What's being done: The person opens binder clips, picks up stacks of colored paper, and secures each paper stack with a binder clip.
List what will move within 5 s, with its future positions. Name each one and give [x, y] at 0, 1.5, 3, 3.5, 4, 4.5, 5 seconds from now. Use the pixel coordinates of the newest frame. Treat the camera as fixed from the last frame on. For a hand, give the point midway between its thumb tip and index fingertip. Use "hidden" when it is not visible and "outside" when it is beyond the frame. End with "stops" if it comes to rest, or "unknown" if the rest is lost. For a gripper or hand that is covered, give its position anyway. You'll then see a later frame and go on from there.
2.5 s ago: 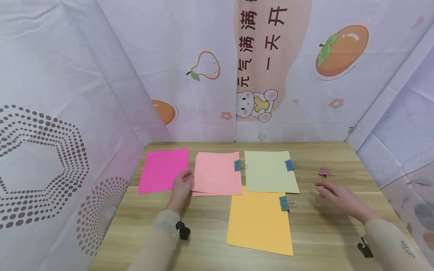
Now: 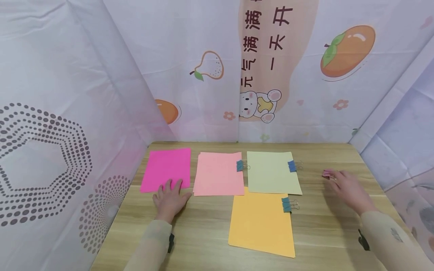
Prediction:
pink binder clip: [327, 174] [327, 173] [324, 183] [321, 184] stops
right hand: [329, 179] [334, 177] [332, 188] [330, 189] [326, 189] [324, 193] [323, 196]

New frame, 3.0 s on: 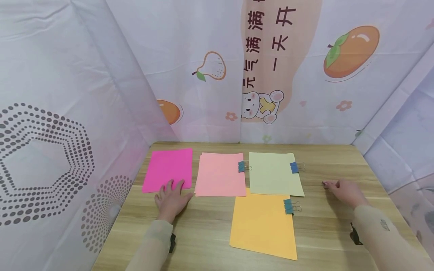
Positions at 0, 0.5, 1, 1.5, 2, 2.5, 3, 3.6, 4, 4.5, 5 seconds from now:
right hand: [335, 190] [333, 191] [328, 191] [326, 195] [326, 197] [326, 198] [326, 199] [325, 201] [325, 200] [330, 193] [327, 191]

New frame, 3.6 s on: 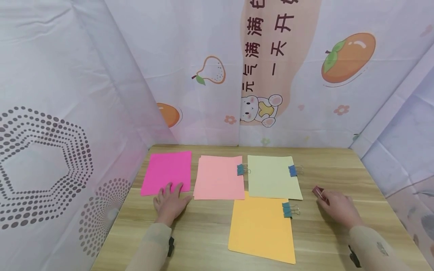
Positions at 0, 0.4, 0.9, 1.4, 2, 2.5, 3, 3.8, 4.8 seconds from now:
right hand: [323, 204] [323, 203] [328, 196] [325, 194] [322, 196] [321, 197] [320, 198] [312, 202] [314, 204]

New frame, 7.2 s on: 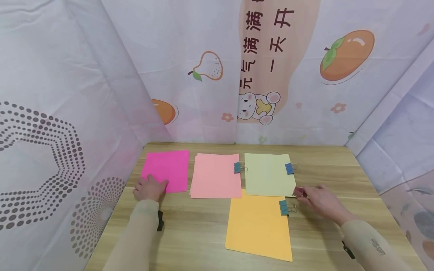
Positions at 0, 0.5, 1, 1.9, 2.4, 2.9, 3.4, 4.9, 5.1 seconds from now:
magenta paper stack: [165, 172] [165, 173] [167, 177] [169, 185] [169, 188] [169, 189] [170, 188] [161, 176] [164, 175]
left hand: [154, 181] [153, 181] [151, 184] [148, 194] [147, 194] [141, 191] [138, 192] [129, 185] [134, 184]

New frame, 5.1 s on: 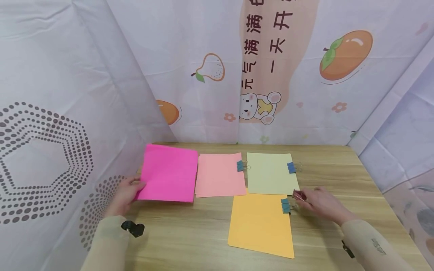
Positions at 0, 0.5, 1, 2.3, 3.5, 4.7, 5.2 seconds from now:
pink binder clip: [298, 195] [293, 192] [282, 188] [253, 185] [239, 184] stops
magenta paper stack: [168, 174] [180, 175] [190, 176] [198, 178] [207, 183] [211, 189] [211, 189]
left hand: [139, 182] [153, 182] [162, 183] [172, 185] [181, 187] [185, 189] [185, 192]
right hand: [301, 203] [297, 202] [287, 198] [255, 195] [237, 186] [239, 193] [238, 192]

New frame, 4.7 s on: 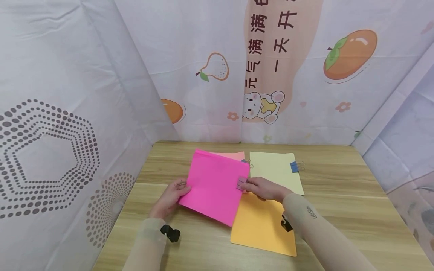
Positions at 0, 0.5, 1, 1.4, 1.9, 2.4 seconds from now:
pink binder clip: [242, 184] [242, 184] [239, 182] [234, 179] [221, 174] [208, 172]
magenta paper stack: [214, 187] [214, 187] [212, 185] [207, 183] [195, 180] [183, 177]
left hand: [189, 187] [188, 190] [186, 189] [180, 187] [169, 186] [157, 184]
right hand: [242, 191] [241, 190] [243, 185] [254, 184] [275, 184] [289, 186]

